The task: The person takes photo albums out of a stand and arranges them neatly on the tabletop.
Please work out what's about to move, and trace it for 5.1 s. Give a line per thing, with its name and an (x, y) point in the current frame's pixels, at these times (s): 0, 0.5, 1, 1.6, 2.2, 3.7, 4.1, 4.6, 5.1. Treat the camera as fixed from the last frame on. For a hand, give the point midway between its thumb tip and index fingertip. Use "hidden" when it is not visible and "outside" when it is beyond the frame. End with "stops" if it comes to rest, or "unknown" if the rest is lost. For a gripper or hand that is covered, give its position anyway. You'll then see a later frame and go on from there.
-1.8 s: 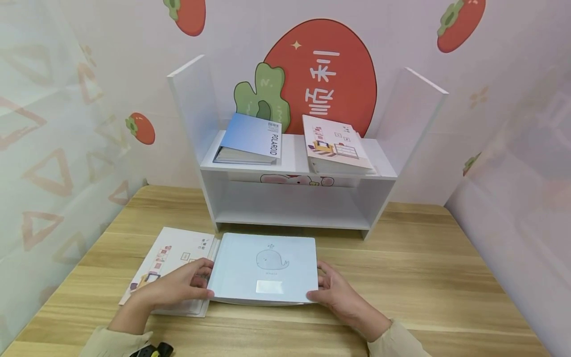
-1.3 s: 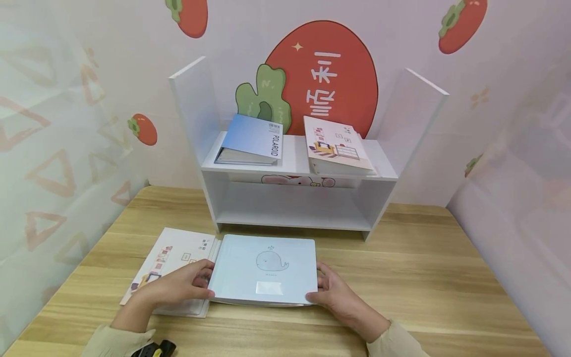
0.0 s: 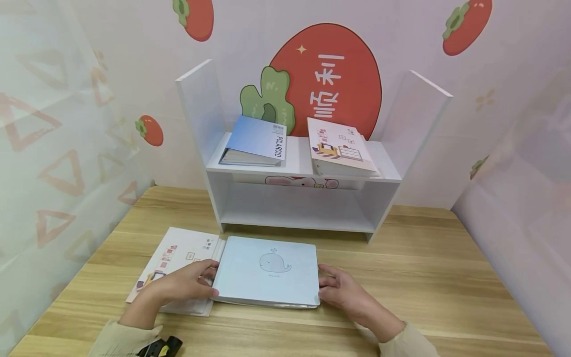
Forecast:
left hand: (217, 281) (215, 282) (215, 282) (215, 271) (233, 252) (264, 210) (273, 196) (288, 184) (304, 172)
right hand: (319, 281) (324, 283) (330, 283) (343, 267) (356, 252) (379, 209) (386, 196) (386, 182) (379, 177)

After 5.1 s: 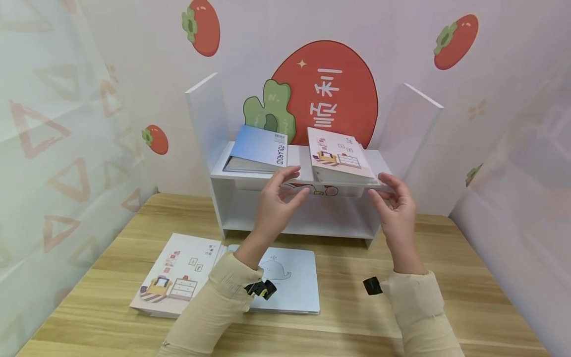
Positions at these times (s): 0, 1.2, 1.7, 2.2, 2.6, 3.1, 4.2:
pink album with room illustration: (340, 156) (340, 156) (339, 159) (339, 162) (339, 165) (342, 166) (345, 172)
left hand: (305, 178) (319, 171) (319, 176) (316, 177) (315, 180) (315, 181) (315, 194)
right hand: (376, 182) (368, 174) (369, 178) (370, 184) (373, 188) (373, 192) (377, 198)

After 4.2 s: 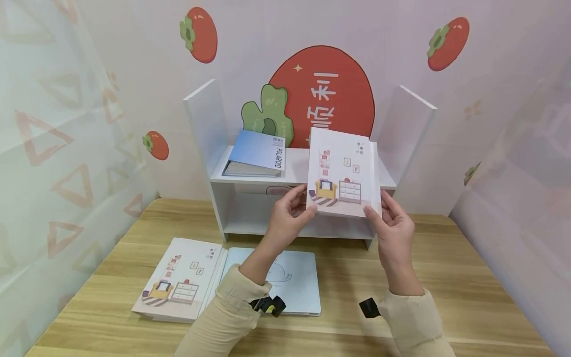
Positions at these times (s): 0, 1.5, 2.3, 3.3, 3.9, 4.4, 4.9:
pink album with room illustration: (343, 174) (343, 186) (343, 198) (347, 222) (353, 237) (354, 245) (354, 252)
left hand: (313, 195) (310, 208) (311, 224) (316, 249) (322, 263) (324, 271) (324, 278)
right hand: (375, 199) (374, 210) (376, 216) (383, 238) (389, 251) (389, 259) (387, 265)

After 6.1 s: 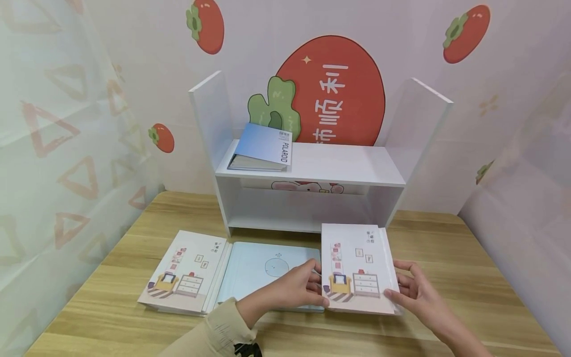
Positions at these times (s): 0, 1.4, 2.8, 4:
pink album with room illustration: (360, 268) (358, 283) stops
left hand: (328, 293) (328, 307) (329, 309) (327, 302)
right hand: (390, 280) (386, 292) (385, 301) (382, 300)

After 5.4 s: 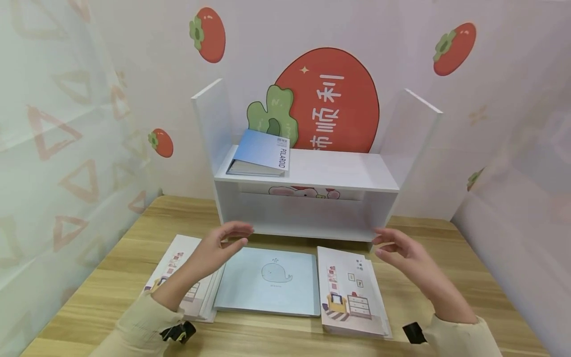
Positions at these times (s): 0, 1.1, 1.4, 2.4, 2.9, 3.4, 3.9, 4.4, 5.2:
blue Polaroid album: (261, 153) (261, 153) (261, 153) (260, 154) (261, 153) (262, 154) (263, 156) (265, 163) (269, 167)
left hand: (250, 237) (222, 175) (222, 168) (237, 156) (241, 156) (244, 160) (243, 164) (241, 170) (243, 177)
right hand: (377, 241) (333, 191) (328, 180) (299, 167) (290, 167) (287, 168) (288, 175) (290, 182) (292, 185)

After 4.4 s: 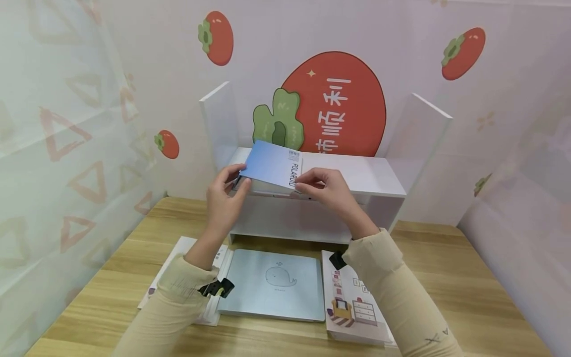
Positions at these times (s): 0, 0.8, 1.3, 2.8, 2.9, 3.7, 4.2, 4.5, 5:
blue Polaroid album: (271, 166) (274, 169) (274, 170) (273, 181) (274, 183) (284, 192) (296, 200) (303, 203) (314, 211)
left hand: (247, 172) (249, 180) (248, 181) (247, 197) (248, 199) (258, 208) (269, 214) (276, 218) (286, 226)
right hand: (296, 185) (298, 188) (299, 182) (302, 190) (303, 191) (314, 201) (326, 207) (333, 213) (346, 222)

